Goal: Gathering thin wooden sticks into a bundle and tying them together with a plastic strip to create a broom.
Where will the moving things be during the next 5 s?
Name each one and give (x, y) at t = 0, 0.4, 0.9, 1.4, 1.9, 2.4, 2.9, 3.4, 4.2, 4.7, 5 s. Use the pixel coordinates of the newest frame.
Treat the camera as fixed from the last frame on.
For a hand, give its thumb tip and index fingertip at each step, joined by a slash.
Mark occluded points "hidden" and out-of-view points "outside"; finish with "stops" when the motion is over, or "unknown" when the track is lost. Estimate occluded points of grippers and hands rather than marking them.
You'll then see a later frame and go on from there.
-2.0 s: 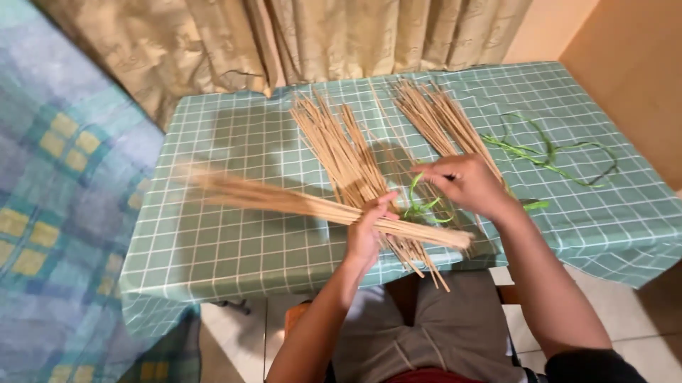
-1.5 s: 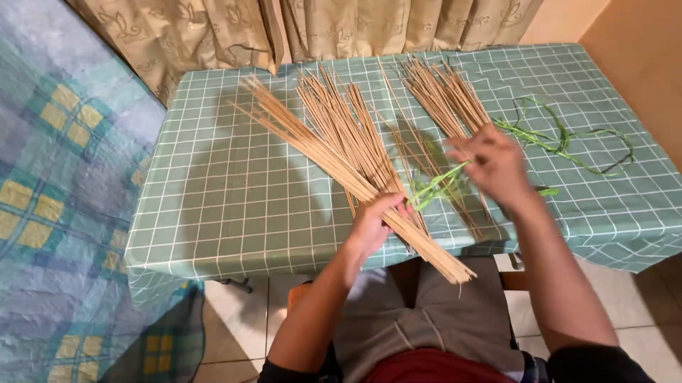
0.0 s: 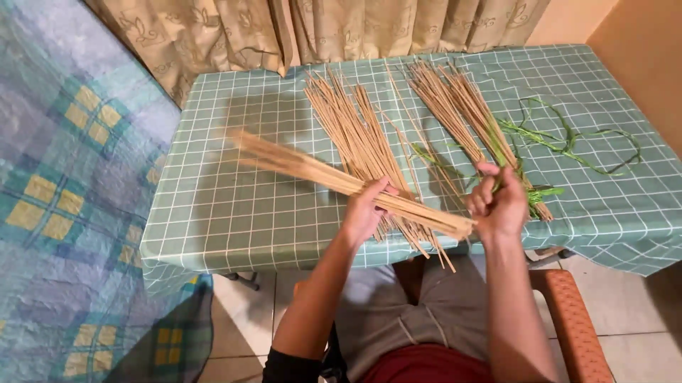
thick bundle of wooden sticks: (352, 186) (359, 192) (341, 192) (348, 195) (328, 190) (322, 188) (300, 177) (294, 167) (281, 164) (335, 178) (263, 168)
green plastic strip: (448, 170) (450, 166) (421, 163) (422, 209) (430, 217) (424, 221) (417, 198) (416, 169) (407, 161) (392, 189) (389, 149)
left hand: (383, 178)/(393, 191) (385, 177)/(397, 185) (399, 180)/(412, 190) (404, 198)/(414, 214) (415, 204)/(422, 220) (406, 206)/(410, 217) (396, 177)/(402, 186) (393, 157)/(400, 167) (378, 140)/(386, 147) (369, 176)/(368, 166) (358, 139)/(369, 148)
right hand: (513, 168)/(484, 163) (469, 180)/(453, 174) (421, 209)/(416, 228) (433, 188)/(423, 186) (468, 182)/(451, 178) (466, 187)/(446, 186) (432, 239)/(431, 241) (418, 258)/(410, 245) (430, 249)/(424, 247) (443, 199)/(440, 192) (414, 248)/(421, 246)

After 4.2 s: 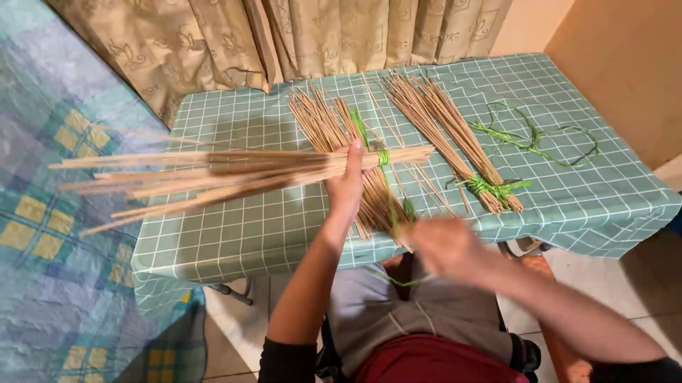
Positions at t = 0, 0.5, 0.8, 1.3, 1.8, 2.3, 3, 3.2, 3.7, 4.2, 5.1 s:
thick bundle of wooden sticks: (266, 170) (317, 179) (250, 173) (309, 181) (320, 179) (287, 191) (283, 206) (302, 187) (268, 201) (280, 200) (280, 206)
green plastic strip: (384, 161) (372, 188) (367, 151) (388, 195) (403, 215) (378, 195) (377, 194) (397, 206) (380, 188) (401, 217) (393, 211)
left hand: (356, 143)/(364, 150) (349, 175)/(347, 166) (337, 142)/(348, 151) (349, 170)/(369, 181) (386, 191)/(389, 197) (362, 183)/(363, 184) (351, 183)/(354, 186) (381, 192)/(377, 192) (357, 177)/(360, 182) (389, 200)/(394, 208) (383, 201)/(381, 194)
right hand: (411, 240)/(405, 239) (420, 194)/(416, 189) (396, 242)/(403, 240) (415, 201)/(400, 199) (464, 151)/(447, 153) (409, 239)/(402, 243) (416, 225)/(409, 224) (431, 188)/(429, 191) (404, 211)/(401, 210) (423, 177)/(424, 162) (416, 189)/(426, 180)

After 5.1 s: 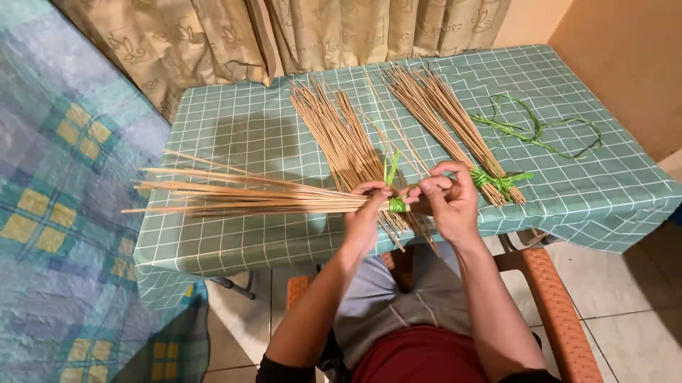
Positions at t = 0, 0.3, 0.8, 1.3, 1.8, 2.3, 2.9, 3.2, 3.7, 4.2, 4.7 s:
thick bundle of wooden sticks: (282, 198) (278, 195) (282, 199) (276, 194) (269, 189) (277, 187) (286, 180) (285, 178) (282, 180) (281, 170) (275, 179)
left hand: (386, 193)/(384, 186) (385, 187)/(385, 182) (389, 194)/(387, 188) (397, 206)/(395, 197) (395, 206)/(396, 199) (401, 204)/(397, 189) (388, 194)/(387, 195) (391, 198)/(392, 194) (398, 197)/(396, 196) (389, 192)/(387, 192) (405, 210)/(402, 199)
right hand: (419, 180)/(429, 170) (403, 202)/(416, 173) (408, 192)/(418, 178) (403, 193)/(417, 180) (396, 192)/(411, 183) (403, 197)/(405, 191) (392, 221)/(392, 198) (393, 199)/(396, 197) (395, 197)/(395, 189) (391, 195)/(396, 190) (402, 192)/(402, 185)

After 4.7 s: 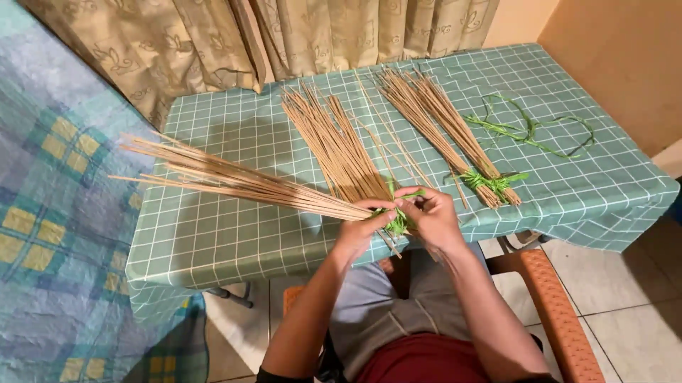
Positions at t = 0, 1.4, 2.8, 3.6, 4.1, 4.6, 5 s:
thick bundle of wooden sticks: (266, 188) (265, 192) (281, 176) (429, 141) (426, 141) stops
green plastic strip: (396, 220) (385, 217) (379, 218) (456, 171) stops
left hand: (399, 216)/(396, 204) (380, 204)/(378, 199) (362, 184)/(342, 179) (340, 188)/(334, 178) (341, 187)/(339, 184) stops
right hand: (396, 198)/(395, 191) (394, 207)/(382, 204) (376, 230)/(380, 213) (447, 197)/(442, 168) (436, 206)/(437, 166) (419, 196)/(426, 196) (435, 200)/(440, 191)

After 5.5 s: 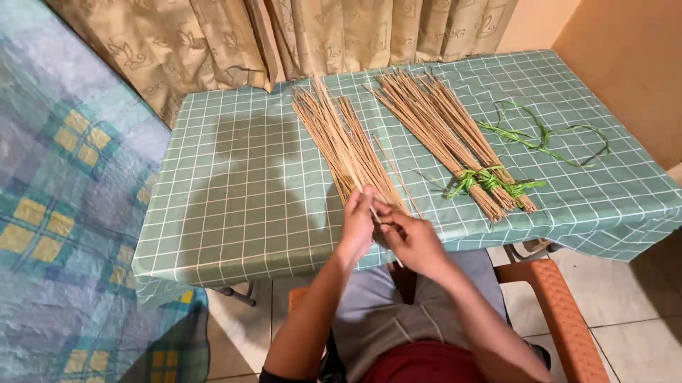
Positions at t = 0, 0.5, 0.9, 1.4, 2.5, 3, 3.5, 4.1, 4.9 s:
small bunch of thin wooden sticks: (347, 154) (376, 145) (379, 144) (384, 152) (363, 130) (365, 132) (359, 155) (373, 155) (378, 150)
left hand: (367, 188)/(376, 191) (369, 168)/(389, 168) (374, 165)/(391, 166) (386, 169)/(398, 168) (371, 174)/(391, 171) (375, 173)/(396, 174) (375, 170)/(384, 180) (373, 171)/(392, 170) (378, 171)/(390, 187)
right hand: (385, 230)/(379, 228) (420, 228)/(429, 223) (421, 230)/(424, 207) (403, 217)/(398, 203) (442, 202)/(441, 203) (452, 197)/(451, 196) (394, 240)/(394, 228) (390, 250)/(398, 241) (384, 231)/(390, 231)

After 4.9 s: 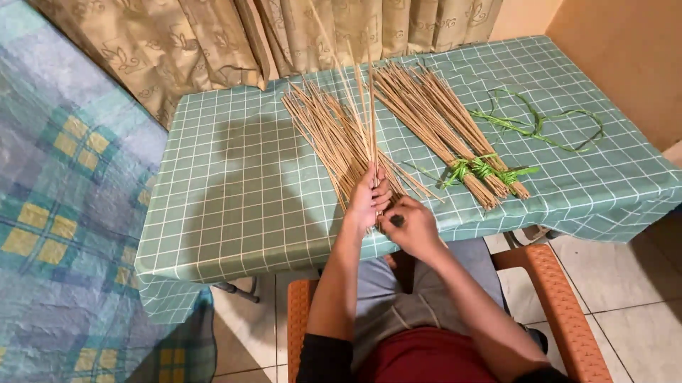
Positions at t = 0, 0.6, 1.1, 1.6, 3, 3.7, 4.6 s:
small bunch of thin wooden sticks: (369, 138) (358, 143) (363, 145) (363, 142) (354, 131) (354, 143) (359, 154)
left hand: (372, 161)/(385, 176) (364, 162)/(375, 175) (366, 162)/(380, 174) (360, 160)/(385, 167) (348, 162)/(375, 181) (358, 160)/(381, 173) (371, 161)/(380, 179)
right hand: (380, 220)/(386, 220) (385, 244)/(393, 241) (377, 225)/(388, 224) (419, 206)/(427, 196) (403, 217)/(408, 217) (425, 194)/(424, 189) (379, 231)/(384, 219)

